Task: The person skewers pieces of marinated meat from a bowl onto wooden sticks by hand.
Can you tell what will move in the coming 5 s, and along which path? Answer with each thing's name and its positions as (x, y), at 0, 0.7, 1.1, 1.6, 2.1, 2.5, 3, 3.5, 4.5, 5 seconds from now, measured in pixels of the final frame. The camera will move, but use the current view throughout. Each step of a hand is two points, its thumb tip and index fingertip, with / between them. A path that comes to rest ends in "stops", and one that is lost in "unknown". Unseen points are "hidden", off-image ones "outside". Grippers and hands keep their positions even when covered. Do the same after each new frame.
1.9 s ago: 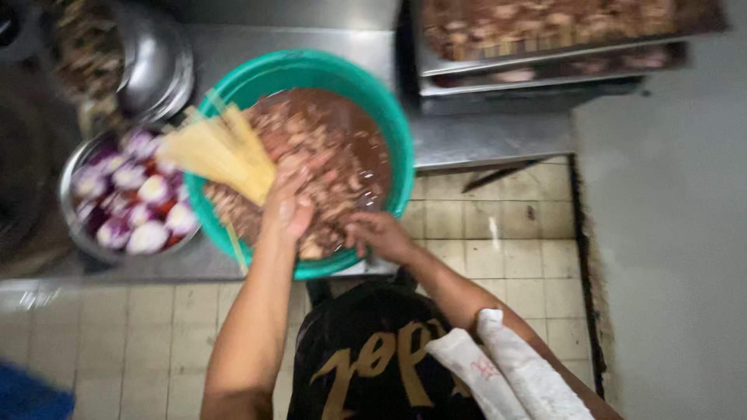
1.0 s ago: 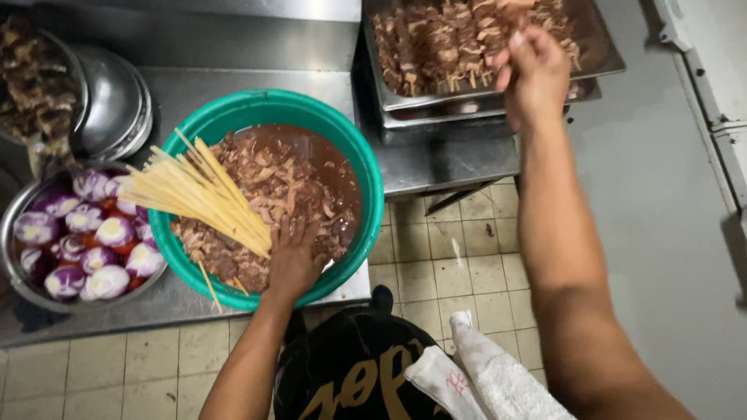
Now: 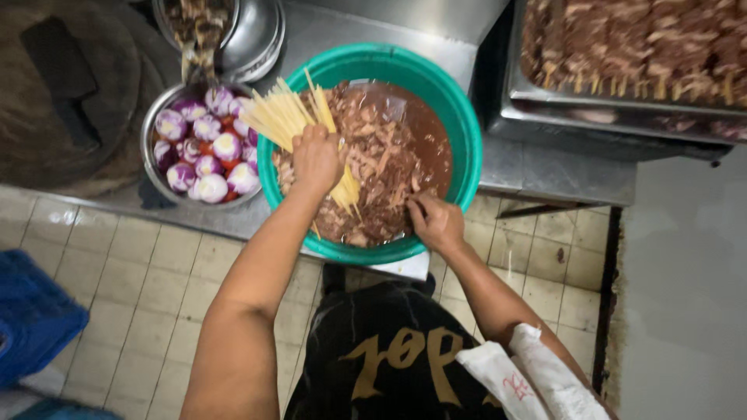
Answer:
wooden skewer: hidden hidden hidden (412, 161) (387, 176) (384, 178) (388, 179) (396, 178) (383, 158) (416, 137)
pale fatty meat piece: hidden hidden hidden hidden (360, 142) (367, 153) (377, 155) (392, 162) (393, 185) (419, 177)
left hand: (345, 149)/(337, 142) (316, 180)/(322, 177) (370, 134)/(370, 126) (364, 153)/(358, 149) (348, 141)/(346, 135) (360, 135)/(362, 135) (371, 137)/(376, 136) (386, 143)/(390, 139) (394, 182)/(395, 181) (387, 104)/(390, 77)
right hand: (410, 202)/(412, 199) (408, 205)/(409, 200) (411, 195)/(417, 171) (418, 200)/(413, 187) (401, 205)/(399, 191) (397, 204)/(395, 191) (395, 207)/(398, 190) (401, 200)/(401, 185) (398, 210)/(401, 204) (417, 198)/(420, 194)

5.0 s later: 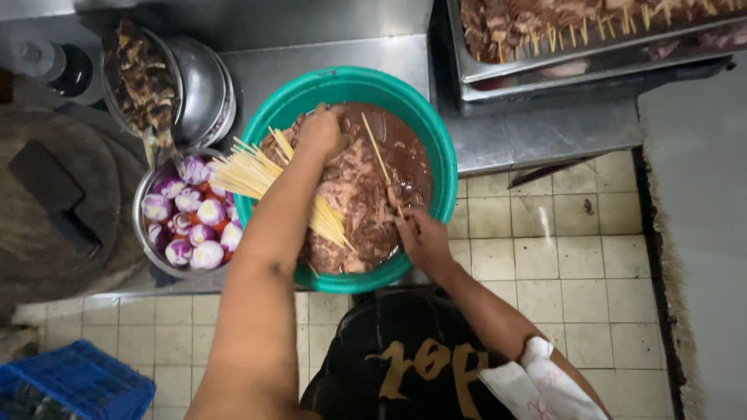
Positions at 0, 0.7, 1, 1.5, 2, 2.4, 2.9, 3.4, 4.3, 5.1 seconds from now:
wooden skewer: (381, 160) (379, 157) (377, 153) (390, 148) (410, 143) (412, 144) (411, 142) (409, 143) (386, 151) (341, 184)
pale fatty meat piece: (394, 198) (391, 199) (388, 193) (401, 189) (411, 189) (415, 190) (414, 186) (413, 186) (398, 189) (373, 211)
marinated meat strip: hidden hidden hidden hidden hidden hidden hidden hidden (309, 162) (300, 145)
left hand: (348, 133)/(344, 106) (352, 138)/(348, 127) (344, 145)/(344, 135) (347, 217)/(352, 197) (381, 228)/(394, 207) (378, 162)/(382, 142) (360, 172)/(368, 153) (394, 213)/(400, 192) (312, 159)/(310, 160) (290, 132)/(292, 123)
right hand: (398, 220)/(401, 214) (398, 219)/(402, 213) (392, 215)/(395, 210) (399, 216)/(401, 211) (407, 211)/(406, 207) (409, 214)/(408, 208) (409, 211)/(408, 205) (408, 210)/(407, 206) (397, 214)/(396, 210) (381, 235)/(381, 226)

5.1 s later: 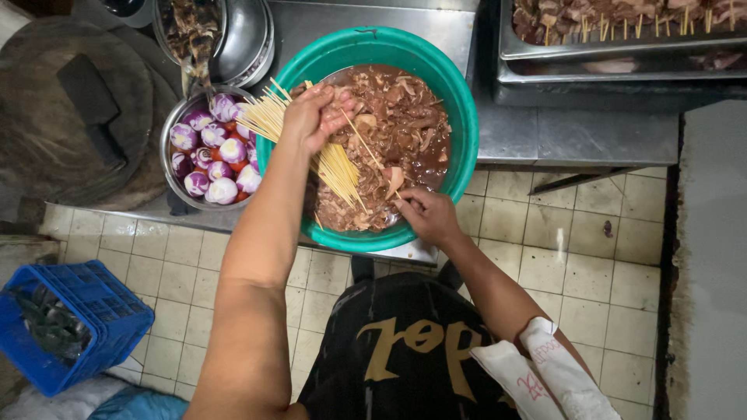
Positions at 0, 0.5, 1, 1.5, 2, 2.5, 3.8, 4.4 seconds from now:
marinated meat strip: (335, 106) (340, 108) (346, 111) (358, 110) (360, 114) (343, 110) (327, 122) (335, 121)
left hand: (328, 91)/(330, 83) (336, 91)/(336, 88) (344, 94)/(348, 88) (347, 96)/(351, 94) (351, 98)/(358, 102) (322, 89)/(330, 96) (320, 109)/(322, 101) (316, 102)/(328, 111)

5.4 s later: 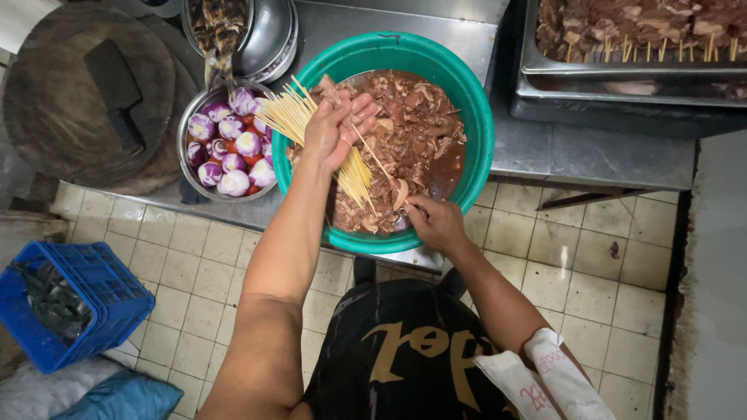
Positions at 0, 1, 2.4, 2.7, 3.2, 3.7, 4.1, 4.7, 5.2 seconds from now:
marinated meat strip: (338, 102) (356, 114) (366, 122) (370, 125) (344, 116) (342, 121) (352, 125) (345, 124) (361, 123)
left hand: (343, 97)/(345, 96) (353, 101)/(361, 95) (357, 115)/(362, 112) (373, 126)/(376, 121) (323, 94)/(338, 99) (328, 96)/(336, 99) (341, 115)/(348, 111) (332, 111)/(343, 108) (355, 107)/(364, 113)

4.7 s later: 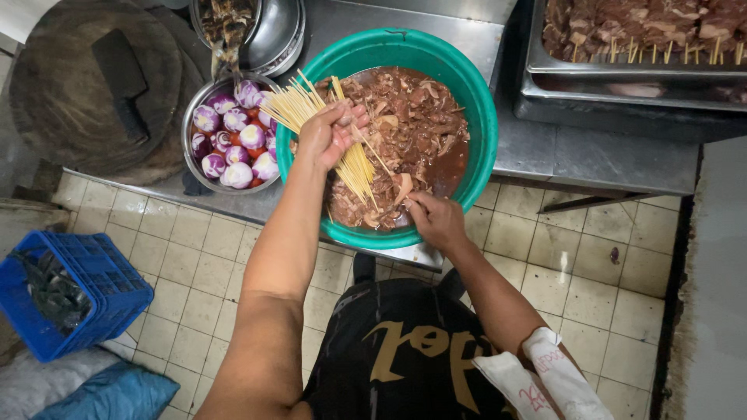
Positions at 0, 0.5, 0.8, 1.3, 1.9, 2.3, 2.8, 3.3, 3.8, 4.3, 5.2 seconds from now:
wooden skewer: (379, 159) (384, 155) (390, 157) (397, 158) (396, 141) (395, 142) (393, 140) (388, 144) (386, 149) (392, 166) (388, 165)
pale fatty meat piece: (403, 187) (407, 185) (411, 182) (411, 183) (416, 179) (415, 176) (408, 181) (411, 185) stops
marinated meat strip: (351, 119) (367, 119) (376, 117) (382, 122) (405, 162) (406, 166) (400, 165) (406, 171) (403, 171) (378, 139) (363, 123)
left hand: (339, 105)/(349, 103) (361, 102)/(370, 109) (369, 105)/(381, 104) (383, 117)/(394, 118) (405, 162)/(409, 157) (406, 159)/(411, 151) (390, 153)/(394, 148) (401, 157)/(408, 155) (403, 159)/(409, 154) (365, 121)/(368, 120) (349, 103)/(357, 100)

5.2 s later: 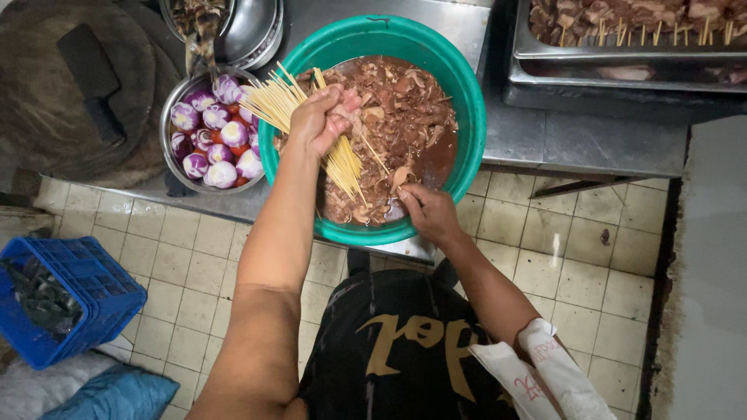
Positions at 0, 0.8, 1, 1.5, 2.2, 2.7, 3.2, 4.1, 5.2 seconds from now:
wooden skewer: (376, 155) (382, 157) (383, 157) (383, 138) (381, 144) (387, 133) (376, 135) (372, 138) (371, 140)
marinated meat strip: (349, 112) (366, 116) (369, 118) (380, 136) (398, 163) (401, 162) (396, 166) stops
dark marinated meat piece: hidden hidden hidden hidden hidden hidden (338, 108) (328, 86) (328, 82)
left hand: (333, 92)/(342, 88) (352, 100)/(361, 99) (355, 99)/(366, 98) (380, 130)/(384, 126) (411, 148)/(392, 153) (351, 129)/(351, 118) (347, 127)/(338, 117) (318, 72)/(326, 70) (338, 89)/(336, 79)

